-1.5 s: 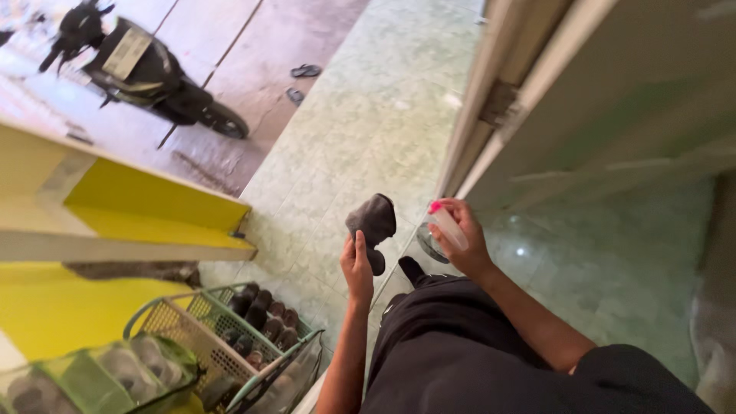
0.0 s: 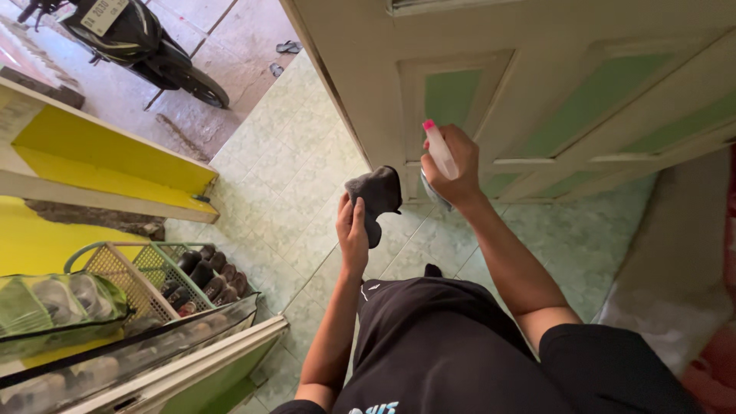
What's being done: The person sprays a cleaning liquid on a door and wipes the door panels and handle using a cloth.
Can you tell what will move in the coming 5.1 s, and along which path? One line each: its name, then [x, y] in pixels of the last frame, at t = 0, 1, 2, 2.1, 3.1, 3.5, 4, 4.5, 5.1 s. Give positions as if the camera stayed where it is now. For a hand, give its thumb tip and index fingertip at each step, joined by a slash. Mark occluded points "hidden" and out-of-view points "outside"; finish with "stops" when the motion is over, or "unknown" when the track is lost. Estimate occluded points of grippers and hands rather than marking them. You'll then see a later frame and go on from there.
clear spray bottle with pink nozzle: [438, 167] [435, 190] [432, 205] [435, 204] [466, 200] [478, 192] [484, 185] [486, 173] [486, 152]
dark grey cloth: [376, 197] [384, 212] [388, 212] [390, 212] [413, 211] [417, 212] [422, 207] [423, 204] [419, 201]
left hand: [360, 201]/[368, 195] [372, 221]/[379, 223] [381, 220]/[387, 218] [383, 220]/[389, 219] [405, 220]/[410, 221] [408, 220]/[412, 225] [411, 213]/[414, 222] [410, 210]/[417, 209] [406, 208]/[413, 208]
right hand: [430, 154]/[431, 145] [423, 175]/[425, 172] [422, 188]/[428, 185] [426, 188]/[433, 185] [459, 184]/[465, 180] [471, 180]/[477, 177] [477, 173]/[483, 168] [482, 157]/[490, 156] [482, 133]/[487, 127]

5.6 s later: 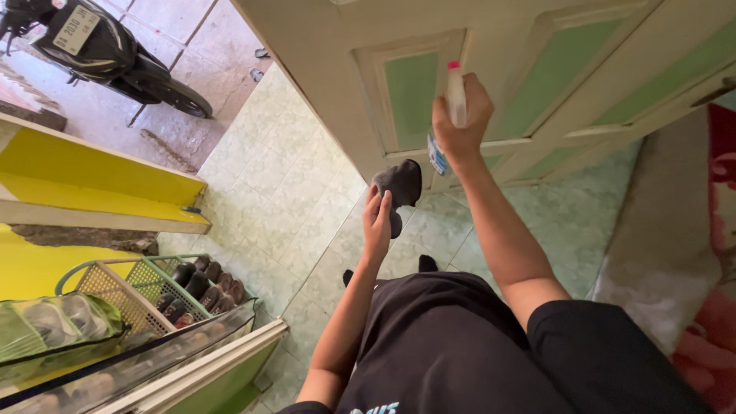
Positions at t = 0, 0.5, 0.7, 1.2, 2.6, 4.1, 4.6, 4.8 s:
clear spray bottle with pink nozzle: [449, 121] [407, 120] [399, 119] [392, 98] [479, 85] [509, 130] [502, 126] [501, 131]
dark grey cloth: [399, 187] [383, 184] [380, 183] [375, 176] [394, 128] [408, 170] [419, 164] [417, 163]
left hand: [387, 195]/[395, 197] [372, 192]/[380, 196] [368, 190]/[376, 196] [364, 184]/[373, 180] [378, 140]/[387, 134] [401, 181]/[408, 176] [411, 181]/[413, 172] [407, 180]/[406, 173]
right hand: [444, 96]/[451, 95] [394, 98]/[395, 94] [382, 97]/[386, 98] [368, 59]/[372, 59] [471, 39]/[477, 40] [513, 106]/[509, 101] [496, 105]/[493, 97] [493, 108]/[494, 103]

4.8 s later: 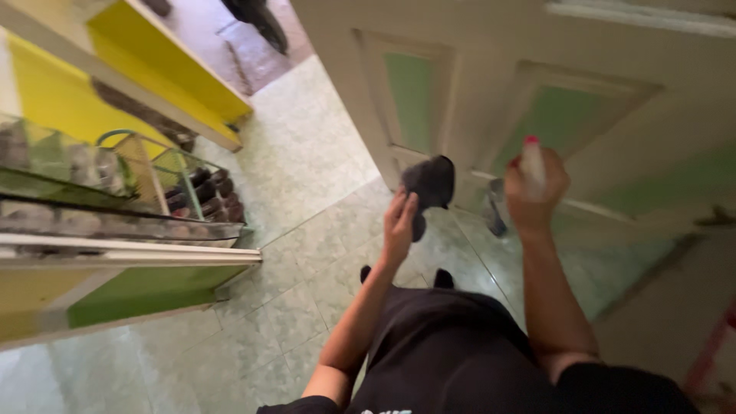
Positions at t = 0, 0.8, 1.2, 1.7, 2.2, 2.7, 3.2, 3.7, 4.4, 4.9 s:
clear spray bottle with pink nozzle: [516, 190] [521, 177] [523, 179] [509, 196] [492, 215] [485, 232] [511, 249] [527, 254] [550, 247] [570, 239]
dark grey cloth: [429, 185] [442, 191] [441, 194] [439, 203] [437, 205] [437, 212] [447, 219] [471, 226] [485, 227] [492, 222]
left hand: [413, 196]/[416, 190] [424, 203]/[434, 196] [422, 207]/[431, 199] [425, 214]/[431, 205] [426, 217]/[432, 208] [428, 221]/[433, 227] [438, 229]/[444, 225] [461, 236]/[466, 234] [472, 238]/[478, 232] [479, 232]/[486, 230]
right hand: [518, 164]/[521, 160] [521, 149]/[525, 146] [521, 148]/[525, 148] [503, 170]/[508, 168] [485, 194]/[488, 191] [477, 210]/[482, 206] [510, 223]/[518, 221] [528, 228]/[536, 227] [549, 226]/[557, 224] [571, 219]/[577, 217]

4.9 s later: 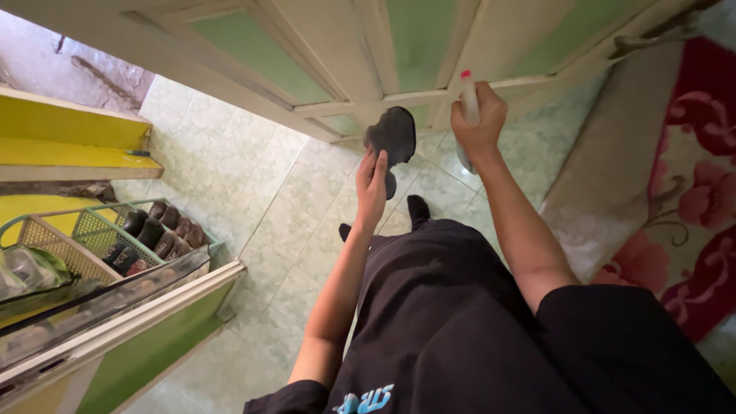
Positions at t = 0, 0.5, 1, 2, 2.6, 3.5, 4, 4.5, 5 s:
clear spray bottle with pink nozzle: [468, 121] [484, 86] [490, 54] [458, 46] outside outside [310, 4] [210, 34] [220, 42]
dark grey cloth: [392, 138] [397, 123] [387, 119] [384, 115] [379, 72] [305, 67] [244, 40] [186, 47] [188, 64]
left hand: [383, 154]/[390, 148] [384, 142]/[393, 130] [375, 136]/[379, 121] [372, 131]/[379, 119] [364, 93]/[373, 77] [287, 86]/[303, 74] [231, 66]/[235, 41] [176, 71]/[182, 51] [182, 87]/[186, 67]
right hand: [461, 100]/[466, 96] [480, 60]/[484, 59] [492, 22]/[497, 21] [455, 14]/[456, 7] outside outside outside outside [191, 2]/outside

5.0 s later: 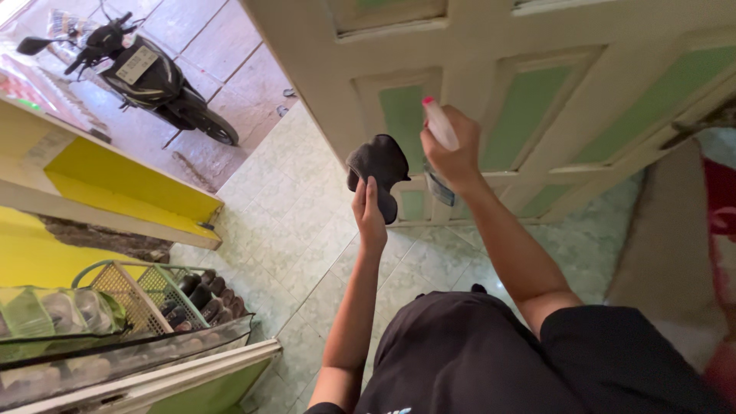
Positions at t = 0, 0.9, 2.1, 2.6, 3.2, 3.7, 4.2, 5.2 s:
clear spray bottle with pink nozzle: [439, 153] [686, 155] [713, 195] [646, 210] [623, 234] [635, 246] [621, 248] [587, 239]
dark grey cloth: [378, 166] [558, 163] [590, 199] [574, 209] [568, 216] [580, 224] [568, 228] [551, 222]
left hand: [371, 182]/[374, 168] [545, 179]/[548, 164] [582, 214]/[578, 200] [569, 224]/[562, 209] [564, 230]/[559, 217] [576, 238]/[572, 225] [563, 242]/[561, 233] [547, 235]/[552, 237]
right hand: [427, 127]/[428, 124] [692, 118]/[696, 115] [703, 171]/[707, 164] [632, 188]/[635, 183] [609, 211]/[610, 205] [630, 214]/[634, 217] [611, 224]/[614, 218] [575, 218]/[577, 215]

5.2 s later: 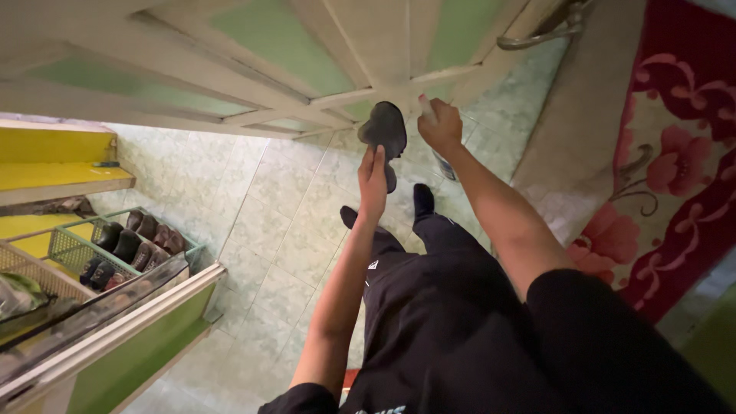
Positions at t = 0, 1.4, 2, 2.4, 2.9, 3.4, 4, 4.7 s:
clear spray bottle with pink nozzle: [437, 138] [479, 132] [463, 136] [446, 132] [496, 139] [506, 144] [499, 141] [519, 122]
dark grey cloth: [384, 132] [415, 135] [411, 136] [400, 138] [402, 138] [416, 134] [424, 134] [418, 124]
left hand: [380, 149]/[388, 148] [409, 155]/[414, 144] [405, 155]/[411, 148] [394, 157]/[398, 145] [397, 155]/[404, 146] [409, 154]/[416, 143] [415, 152]/[421, 140] [411, 143]/[412, 128]
right hand: [424, 117]/[428, 112] [475, 103]/[479, 101] [455, 109]/[458, 105] [435, 111]/[437, 106] [495, 112]/[497, 111] [508, 114]/[511, 112] [492, 124]/[493, 114] [519, 96]/[521, 92]

